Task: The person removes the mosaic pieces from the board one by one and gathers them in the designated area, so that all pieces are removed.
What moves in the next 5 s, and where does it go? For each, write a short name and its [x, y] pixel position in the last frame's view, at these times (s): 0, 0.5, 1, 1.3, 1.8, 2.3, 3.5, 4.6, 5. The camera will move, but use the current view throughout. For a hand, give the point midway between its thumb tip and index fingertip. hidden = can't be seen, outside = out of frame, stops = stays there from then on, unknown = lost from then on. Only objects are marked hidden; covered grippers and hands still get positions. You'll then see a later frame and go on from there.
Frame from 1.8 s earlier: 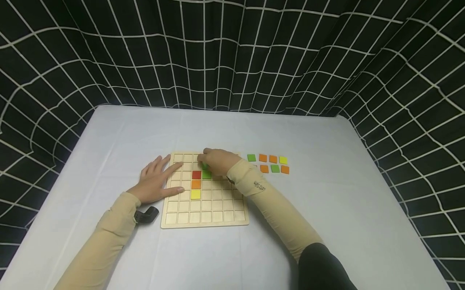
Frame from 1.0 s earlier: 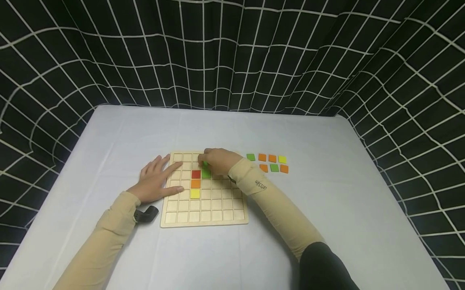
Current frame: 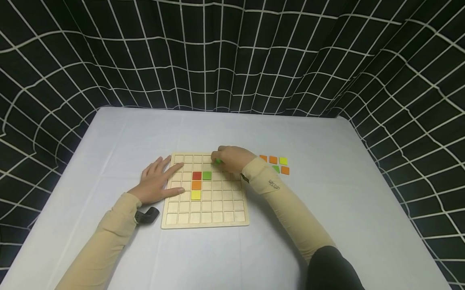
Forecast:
green square tile: [219, 161] [229, 162] [240, 166] [246, 170] [253, 175] [254, 180] [253, 182] hidden hidden
right hand: [221, 164] [232, 165] [244, 168] [250, 171] [257, 175] [258, 181] [261, 186] [248, 178] [237, 172]

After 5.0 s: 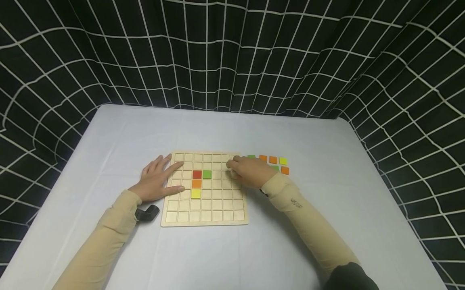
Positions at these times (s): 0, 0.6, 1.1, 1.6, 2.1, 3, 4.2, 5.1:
green square tile: [207, 174] [207, 174] [207, 174] [207, 174] [206, 175] [207, 176] [219, 174] [261, 175]
right hand: [237, 171] [223, 170] [216, 171] [215, 173] [215, 174] [209, 177] [223, 175] [265, 177]

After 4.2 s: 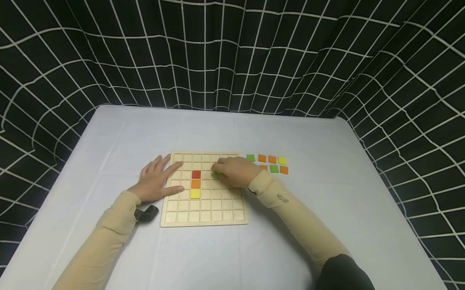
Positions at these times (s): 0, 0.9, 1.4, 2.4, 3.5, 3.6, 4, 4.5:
green square tile: [218, 174] [260, 175] [267, 181] [266, 183] hidden hidden hidden [266, 182]
right hand: [222, 175] [264, 176] [275, 185] [271, 186] [230, 167] [225, 168] [211, 171] [202, 174]

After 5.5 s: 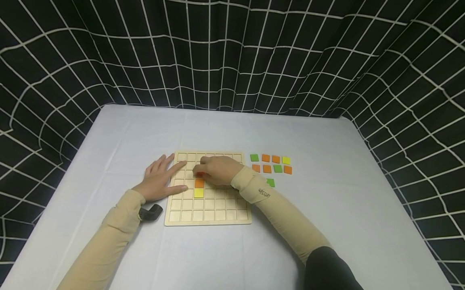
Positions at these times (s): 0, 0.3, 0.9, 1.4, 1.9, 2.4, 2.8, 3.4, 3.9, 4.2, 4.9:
red square tile: [199, 175] [200, 174] [219, 174] [242, 178] [257, 189] [259, 196] stops
right hand: [202, 176] [202, 175] [221, 175] [246, 179] [261, 190] [266, 198] [265, 199] [261, 196] [245, 191] [229, 188] [208, 183]

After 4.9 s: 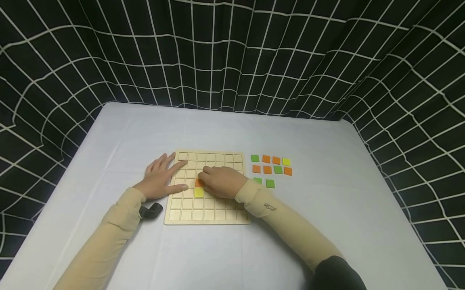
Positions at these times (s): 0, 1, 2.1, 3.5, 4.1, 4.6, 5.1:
orange square tile: [199, 184] [199, 186] [221, 181] [270, 196] [271, 196] hidden hidden
right hand: [208, 182] [201, 186] [225, 182] [272, 199] [273, 200] [265, 195] [245, 193]

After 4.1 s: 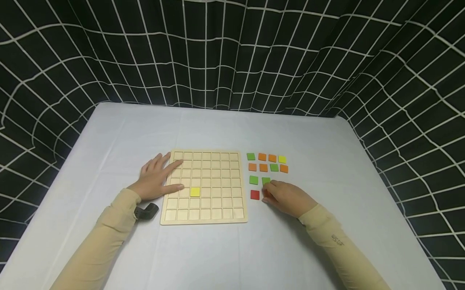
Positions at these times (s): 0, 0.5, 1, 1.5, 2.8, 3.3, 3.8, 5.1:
yellow square tile: [195, 193] [195, 193] [195, 193] [195, 193] [195, 194] [194, 194] [197, 191] [241, 177]
right hand: [269, 198] [261, 193] [241, 191] [215, 191] [197, 194] [197, 194] [201, 191] [244, 178]

